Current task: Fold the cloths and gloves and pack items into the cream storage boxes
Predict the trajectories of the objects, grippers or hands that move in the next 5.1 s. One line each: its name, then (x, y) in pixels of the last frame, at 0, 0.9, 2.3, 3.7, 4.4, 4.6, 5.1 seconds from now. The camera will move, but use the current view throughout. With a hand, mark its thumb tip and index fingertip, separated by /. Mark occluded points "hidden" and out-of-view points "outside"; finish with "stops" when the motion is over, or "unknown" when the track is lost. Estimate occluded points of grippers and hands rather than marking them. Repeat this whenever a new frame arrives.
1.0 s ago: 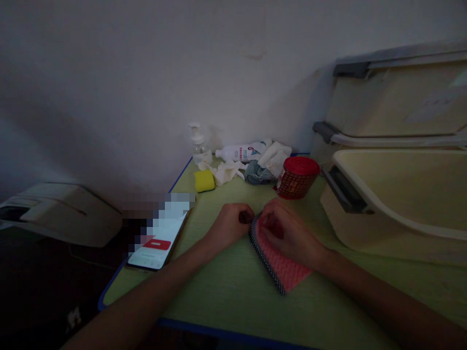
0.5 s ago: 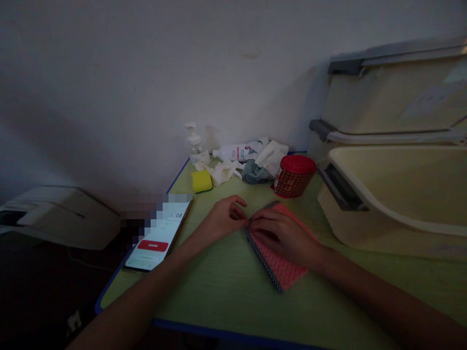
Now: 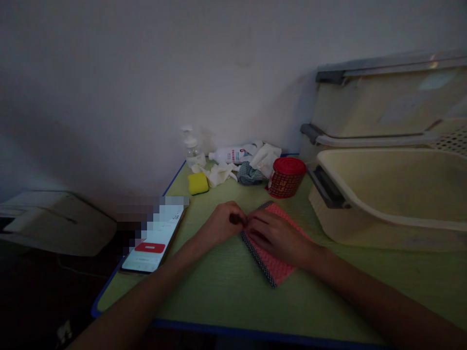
pink patterned cloth: (276, 248) (274, 244) (272, 241) (279, 242) (278, 241) (273, 240) (273, 239)
left hand: (238, 225)/(247, 225) (241, 264)/(250, 258) (251, 224)/(243, 233) (264, 235)/(264, 237) (267, 251)/(269, 227) (270, 256)/(270, 222) (271, 257)/(270, 224)
right hand: (250, 231)/(248, 235) (304, 287)/(281, 270) (299, 237)/(310, 251) (295, 231)/(289, 233) (294, 240)/(277, 231) (275, 262)/(269, 228) (288, 253)/(270, 225)

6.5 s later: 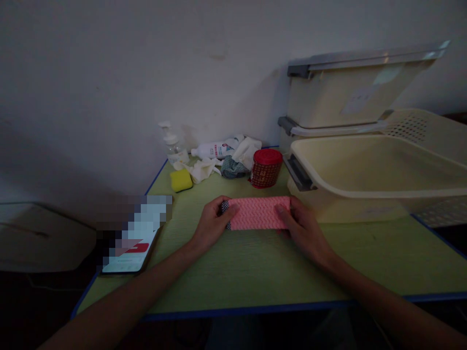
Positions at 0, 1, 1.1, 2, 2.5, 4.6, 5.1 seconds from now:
pink patterned cloth: (257, 213) (253, 213) (251, 212) (264, 221) (395, 114) (323, 201) (337, 177)
left hand: (240, 204)/(237, 209) (230, 194)/(228, 199) (229, 191)/(227, 194) (239, 210)/(244, 189) (386, 150)/(408, 87) unknown
right hand: (275, 205)/(280, 214) (278, 209)/(282, 200) (275, 214)/(275, 199) (303, 231)/(280, 225) (458, 86)/(452, 78) (343, 215)/(342, 200) unknown

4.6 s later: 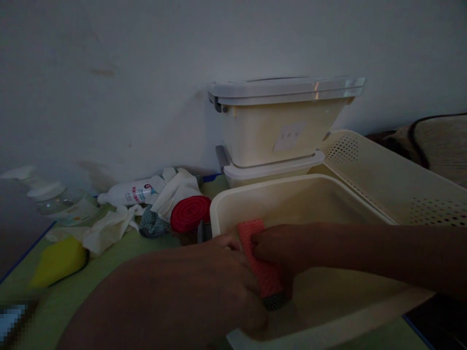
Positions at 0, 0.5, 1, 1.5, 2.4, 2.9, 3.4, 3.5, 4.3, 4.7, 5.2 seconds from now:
pink patterned cloth: (263, 264) (261, 264) (266, 265) (256, 253) stops
red roll with gold-printed wrapper: (191, 220) (191, 220) (191, 220) (191, 220) (191, 220) (191, 220) (191, 220) (191, 220) (191, 220) (193, 227) (188, 229)
white cloth: (175, 193) (175, 193) (175, 193) (175, 193) (175, 193) (172, 189) (170, 199) (168, 197) (134, 219) stops

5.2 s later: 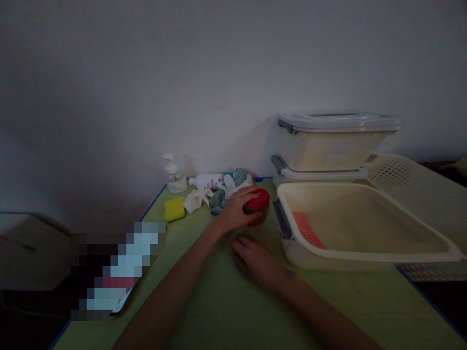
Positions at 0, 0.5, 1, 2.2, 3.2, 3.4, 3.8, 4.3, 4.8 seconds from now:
red roll with gold-printed wrapper: (256, 206) (255, 207) (240, 193) (243, 223) (249, 218) (245, 220) (241, 231) (240, 221) (245, 222)
left hand: (259, 213)/(263, 195) (258, 210)/(260, 195) (236, 182)/(236, 178) (251, 201)/(260, 198) (241, 226)/(255, 192) (231, 235)/(253, 193) (223, 247)/(252, 206) (241, 210)/(250, 203) (247, 228)/(249, 208)
right hand: (235, 255)/(232, 256) (234, 254)/(232, 256) (234, 245)/(234, 234) (256, 219)/(243, 217) (245, 234)/(243, 221) (237, 242)/(244, 216) (237, 249)/(255, 218) (242, 240)/(250, 209) (249, 234)/(248, 214)

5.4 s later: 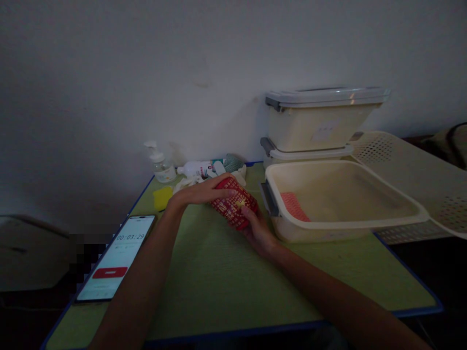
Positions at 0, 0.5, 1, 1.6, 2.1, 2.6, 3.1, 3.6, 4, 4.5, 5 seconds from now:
red roll with gold-printed wrapper: (235, 203) (235, 207) (237, 211) (233, 209) (230, 155) (325, 167) (340, 197) (326, 200) (327, 200) (329, 201) (331, 201)
left hand: (237, 191)/(238, 188) (236, 182)/(239, 191) (246, 189)/(243, 194) (239, 185)/(239, 192) (240, 124)/(236, 138) (360, 138)/(335, 141) (372, 182)/(352, 179) (362, 203)/(344, 186) (333, 206)/(354, 192) (345, 208)/(349, 185) (343, 219)/(350, 184)
right hand: (241, 205)/(238, 196) (245, 206)/(238, 200) (248, 207)/(238, 201) (247, 207)/(236, 201) (235, 223)/(234, 215) (240, 226)/(236, 221) (242, 225)/(233, 224) (235, 225)/(232, 225) (231, 230)/(233, 225) (230, 230)/(233, 227) (231, 234)/(234, 227)

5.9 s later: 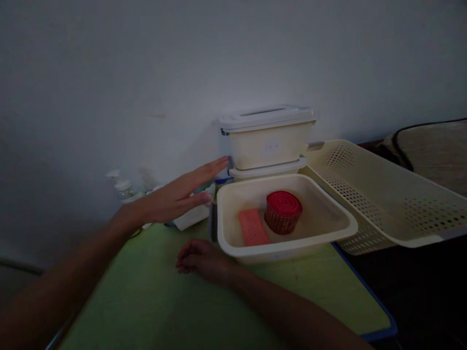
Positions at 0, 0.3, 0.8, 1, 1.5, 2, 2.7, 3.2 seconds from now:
left hand: (215, 193)/(230, 170) (187, 212)/(187, 227) (194, 218)/(191, 232) (194, 217)/(191, 231) (193, 217)/(190, 231) (194, 219)/(191, 233) (206, 142)/(211, 143) (239, 119)/(233, 117)
right hand: (177, 263)/(183, 257) (171, 260)/(183, 274) (167, 262)/(183, 282) (162, 277)/(180, 290) (138, 333)/(149, 336) (311, 189)/(313, 186) (341, 130)/(334, 136) (329, 95)/(315, 107)

